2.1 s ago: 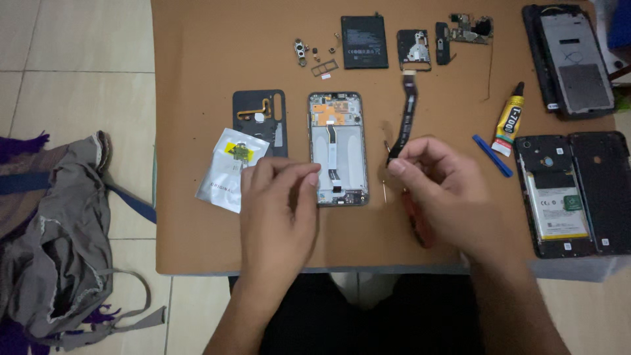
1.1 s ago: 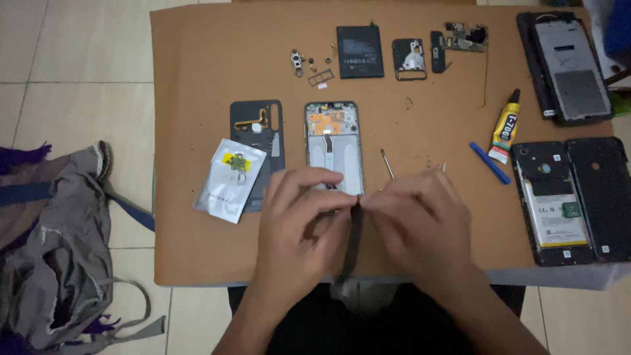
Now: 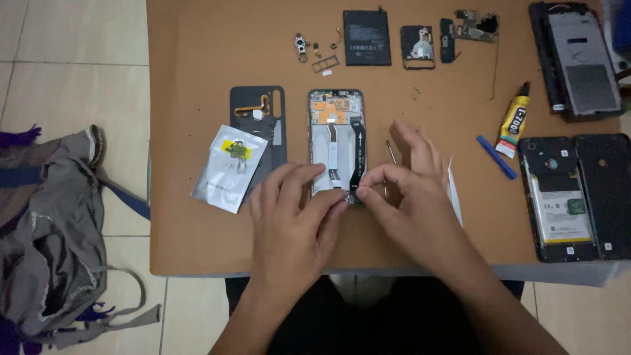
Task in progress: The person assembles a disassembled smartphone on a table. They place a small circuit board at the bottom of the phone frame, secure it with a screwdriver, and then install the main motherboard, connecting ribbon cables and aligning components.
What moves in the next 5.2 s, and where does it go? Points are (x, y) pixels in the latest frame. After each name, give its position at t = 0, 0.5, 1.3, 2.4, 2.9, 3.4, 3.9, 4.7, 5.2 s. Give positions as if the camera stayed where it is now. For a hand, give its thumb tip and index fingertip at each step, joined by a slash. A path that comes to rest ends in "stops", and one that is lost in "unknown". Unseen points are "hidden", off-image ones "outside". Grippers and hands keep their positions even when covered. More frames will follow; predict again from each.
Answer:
black flex ribbon cable: (361, 158) (355, 158) (356, 156) (356, 155) (482, 79) (451, 105) stops
phone motherboard with antenna wire: (476, 26) (476, 26) (476, 26) (476, 26) (476, 26) (476, 26) (477, 24) (389, 80) (366, 83)
left hand: (341, 210)/(338, 196) (343, 211)/(338, 196) (338, 216)/(345, 192) (339, 213)/(344, 190) (336, 210)/(336, 189) (346, 180)/(344, 159) (353, 144)/(352, 128) (346, 88)/(360, 86) (330, 78)/(343, 81)
right hand: (362, 193)/(366, 187) (359, 195)/(363, 186) (360, 195)/(366, 187) (360, 191)/(366, 182) (469, 125)/(465, 126) (476, 68)/(484, 69) (475, 51)/(492, 4) (417, 76)/(424, 45) (396, 103)/(396, 82)

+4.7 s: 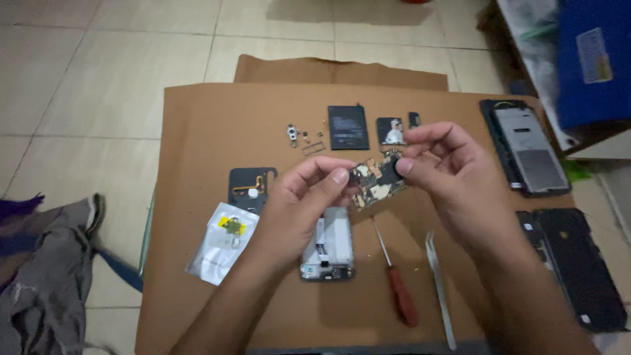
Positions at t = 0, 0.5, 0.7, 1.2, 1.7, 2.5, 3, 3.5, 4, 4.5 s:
phone motherboard with antenna wire: (376, 179) (356, 178) (357, 175) (358, 178) (360, 176) (358, 177) (338, 173) (337, 197) (340, 193) (341, 191)
left hand: (340, 173)/(353, 171) (326, 162)/(338, 163) (326, 166)/(338, 164) (331, 174)/(338, 166) (332, 178)/(339, 164) (331, 178)/(334, 161) (336, 184)/(325, 163) (355, 200)/(352, 196) (346, 189)/(343, 192) (348, 188)/(345, 192)
right hand: (403, 164)/(409, 138) (386, 184)/(386, 164) (386, 183)/(386, 166) (387, 184)/(385, 168) (395, 178)/(388, 170) (391, 183)/(384, 170) (365, 195)/(358, 197) (361, 205)/(358, 206) (371, 198)/(373, 199) (373, 202)/(374, 192)

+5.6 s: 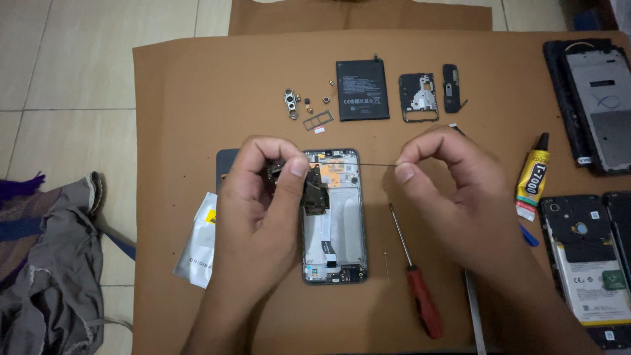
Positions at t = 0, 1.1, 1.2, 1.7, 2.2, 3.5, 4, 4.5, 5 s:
phone motherboard with antenna wire: (304, 187) (335, 216) (338, 219) (369, 183) (367, 173) (346, 192) stops
left hand: (301, 161)/(302, 164) (351, 194)/(339, 173) (354, 194)/(342, 171) (339, 193)/(341, 161) (333, 192)/(338, 157) (328, 184)/(314, 143) (335, 192)/(321, 144) (367, 218)/(346, 152) (353, 192)/(343, 156)
right hand: (402, 170)/(408, 169) (378, 203)/(370, 180) (361, 213)/(354, 185) (401, 164)/(395, 150) (401, 171)/(394, 150) (365, 210)/(384, 222) (368, 205)/(384, 216) (368, 201)/(378, 206) (365, 200)/(377, 208)

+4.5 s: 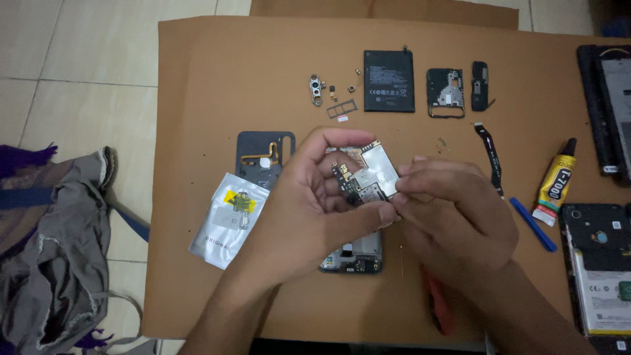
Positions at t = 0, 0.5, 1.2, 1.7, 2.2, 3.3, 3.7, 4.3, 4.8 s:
phone motherboard with antenna wire: (369, 180) (369, 181) (360, 200) (418, 141) (408, 146) (394, 147) (391, 145) (419, 116) (420, 119)
left hand: (390, 212)/(371, 143) (377, 184)/(366, 148) (355, 159)/(360, 173) (349, 159)/(369, 150) (361, 167)/(366, 166) (358, 168)/(357, 160) (354, 162)/(352, 156) (336, 189)/(357, 162) (350, 191)/(361, 160)
right hand: (390, 195)/(401, 201) (387, 194)/(400, 203) (379, 209)/(408, 229) (420, 168)/(446, 145) (414, 168)/(436, 126) (414, 170)/(428, 115) (402, 178)/(428, 110) (435, 147)/(452, 102) (435, 146)/(452, 101)

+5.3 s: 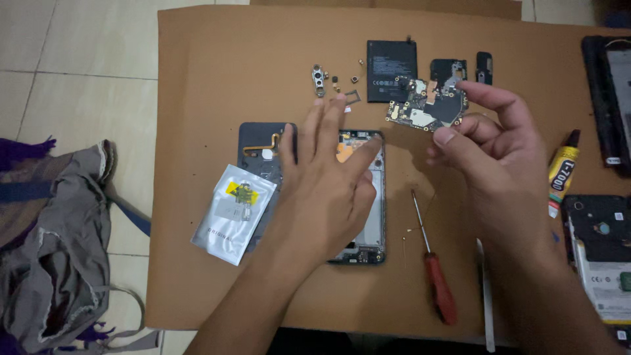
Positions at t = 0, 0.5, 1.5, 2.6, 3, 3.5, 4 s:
phone motherboard with antenna wire: (425, 105) (424, 104) (417, 113) (363, 143) (365, 143) (378, 138) (356, 149)
left hand: (362, 181)/(373, 142) (360, 183)/(374, 153) (315, 166)/(326, 160) (319, 165)/(334, 155) (343, 170)/(336, 152) (364, 189)/(351, 170) (345, 178)/(344, 154)
right hand: (444, 135)/(461, 89) (439, 133)/(457, 88) (433, 139)/(449, 95) (377, 165)/(387, 127) (380, 164)/(388, 128) (395, 160)/(400, 122) (373, 172)/(378, 133)

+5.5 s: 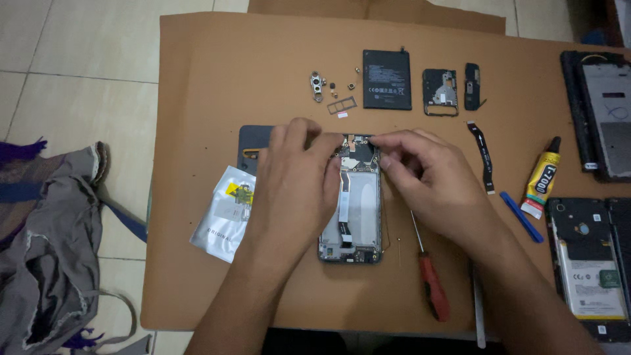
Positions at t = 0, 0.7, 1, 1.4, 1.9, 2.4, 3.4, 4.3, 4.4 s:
phone motherboard with antenna wire: (356, 153) (356, 152) (356, 152) (356, 152) (352, 152) (350, 153) (348, 153) (342, 155) (341, 155)
left hand: (337, 163)/(339, 138) (341, 169)/(351, 133) (341, 166)/(349, 134) (340, 163)/(346, 129) (323, 163)/(333, 133) (328, 169)/(330, 150) (332, 172)/(324, 155) stops
right hand: (383, 161)/(375, 142) (384, 162)/(373, 140) (386, 164)/(375, 136) (383, 165)/(373, 132) (366, 185)/(369, 130) (368, 188)/(371, 135) (366, 184)/(366, 136) (355, 182)/(350, 137) (351, 180)/(346, 135)

